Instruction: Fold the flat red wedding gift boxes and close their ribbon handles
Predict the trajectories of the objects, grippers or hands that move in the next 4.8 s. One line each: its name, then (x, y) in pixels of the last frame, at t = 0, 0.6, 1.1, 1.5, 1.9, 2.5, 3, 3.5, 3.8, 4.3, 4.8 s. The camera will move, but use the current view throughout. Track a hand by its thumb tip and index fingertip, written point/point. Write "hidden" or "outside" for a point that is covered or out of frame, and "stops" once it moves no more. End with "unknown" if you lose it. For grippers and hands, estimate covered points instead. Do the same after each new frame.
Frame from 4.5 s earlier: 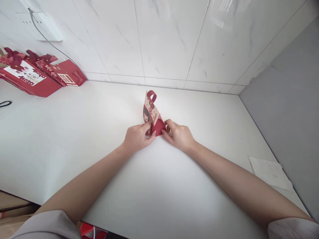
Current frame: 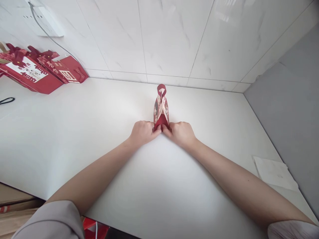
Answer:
left hand: (159, 127)/(151, 134) (161, 123)/(153, 133) (160, 126)/(152, 133) (158, 127)/(150, 131) (157, 127)/(152, 131) (151, 128)/(152, 120) (156, 124)/(151, 110) (147, 116)/(152, 110) (147, 115)/(148, 111) (147, 116)/(153, 113) (140, 111)/(147, 107)
right hand: (164, 126)/(171, 133) (164, 123)/(170, 135) (164, 126)/(171, 134) (163, 127)/(171, 131) (164, 126)/(170, 130) (168, 131)/(165, 128) (172, 125)/(168, 120) (173, 116)/(173, 111) (174, 115)/(172, 119) (173, 118)/(166, 115) (166, 127)/(167, 111)

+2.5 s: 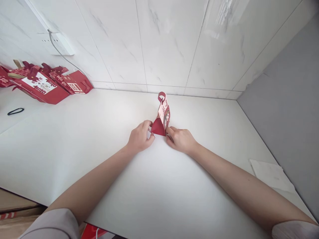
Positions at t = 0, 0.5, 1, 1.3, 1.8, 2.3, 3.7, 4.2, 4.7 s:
left hand: (153, 134)/(153, 127) (157, 130)/(152, 118) (149, 122)/(153, 117) (148, 122)/(149, 118) (149, 123)/(154, 120) (142, 119)/(148, 115) (155, 131)/(154, 118) (151, 123)/(154, 121) (148, 121)/(152, 118)
right hand: (168, 137)/(166, 134) (172, 131)/(168, 126) (173, 122)/(172, 118) (173, 122)/(172, 125) (173, 124)/(166, 122) (166, 132)/(167, 118) (171, 128)/(164, 119) (172, 127)/(165, 120) (172, 123)/(175, 115)

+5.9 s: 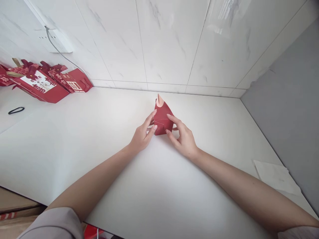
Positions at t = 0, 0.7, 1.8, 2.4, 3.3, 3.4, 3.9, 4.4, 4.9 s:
left hand: (156, 127)/(155, 111) (158, 131)/(156, 132) (156, 134)/(151, 137) (155, 135)/(151, 140) (152, 131)/(148, 138) (152, 131)/(149, 138) (160, 138)/(152, 139) (154, 135)/(152, 138) (155, 135)/(151, 139)
right hand: (169, 132)/(168, 116) (164, 133)/(170, 132) (165, 135)/(171, 136) (167, 134)/(169, 135) (172, 129)/(173, 133) (172, 129)/(173, 133) (176, 128)/(175, 128) (171, 132)/(172, 133) (169, 133)/(172, 136)

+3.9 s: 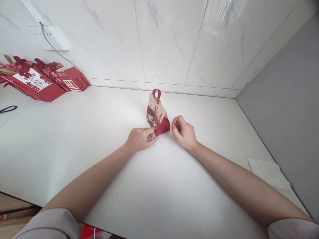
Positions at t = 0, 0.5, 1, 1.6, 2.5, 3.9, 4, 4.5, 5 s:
red and pink wedding gift box with cartoon couple: (158, 118) (157, 116) (157, 116) (158, 116) (161, 114) (160, 120) (157, 121) (159, 119) (161, 124)
left hand: (158, 137)/(150, 138) (153, 134)/(150, 137) (153, 134)/(150, 138) (152, 132)/(146, 139) (150, 128)/(149, 136) (155, 127)/(152, 116) (147, 120)/(150, 115) (145, 119)/(153, 117) (146, 123)/(151, 118)
right hand: (174, 127)/(173, 127) (169, 131)/(170, 132) (167, 132)/(170, 135) (170, 128)/(174, 136) (166, 132)/(172, 138) (169, 123)/(173, 126) (167, 127)/(171, 131) (172, 121)/(170, 124) (175, 121)/(176, 117)

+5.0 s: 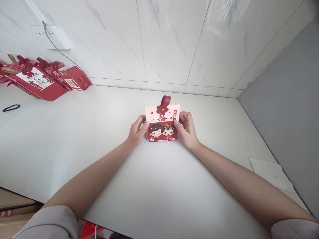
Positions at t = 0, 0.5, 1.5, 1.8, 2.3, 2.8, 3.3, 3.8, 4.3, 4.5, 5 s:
red and pink wedding gift box with cartoon couple: (162, 123) (163, 122) (157, 118) (163, 121) (161, 119) (161, 120) (162, 122) (159, 121) (154, 113) (161, 116) (163, 132)
left hand: (147, 122)/(152, 117) (148, 120)/(154, 119) (154, 127)/(151, 117) (157, 131)/(157, 121) (154, 130)/(155, 118) (158, 131)/(154, 118) (158, 132)/(155, 119) (140, 116)/(138, 107) (142, 116)/(141, 109) (136, 118)/(135, 105) (154, 127)/(153, 108)

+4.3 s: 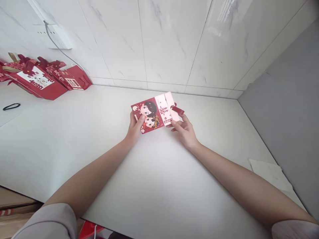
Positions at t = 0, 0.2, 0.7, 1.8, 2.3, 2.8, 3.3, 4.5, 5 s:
red and pink wedding gift box with cartoon couple: (155, 113) (161, 116) (164, 132) (163, 143) (162, 138) (163, 139) (165, 137) (155, 151) (157, 137)
left hand: (143, 116)/(142, 109) (137, 118)/(136, 105) (155, 127)/(155, 108) (160, 134)/(162, 132) (167, 122)/(169, 119) (166, 122)/(165, 122) (165, 121)/(162, 125) (157, 117)/(140, 126) (159, 122)/(151, 125)
right hand: (174, 120)/(175, 112) (179, 117)/(178, 113) (180, 124)/(181, 119) (173, 126)/(160, 121) (177, 119)/(161, 114) (171, 126)/(172, 125) (167, 128)/(173, 124) (166, 128)/(155, 130) (167, 123)/(164, 116)

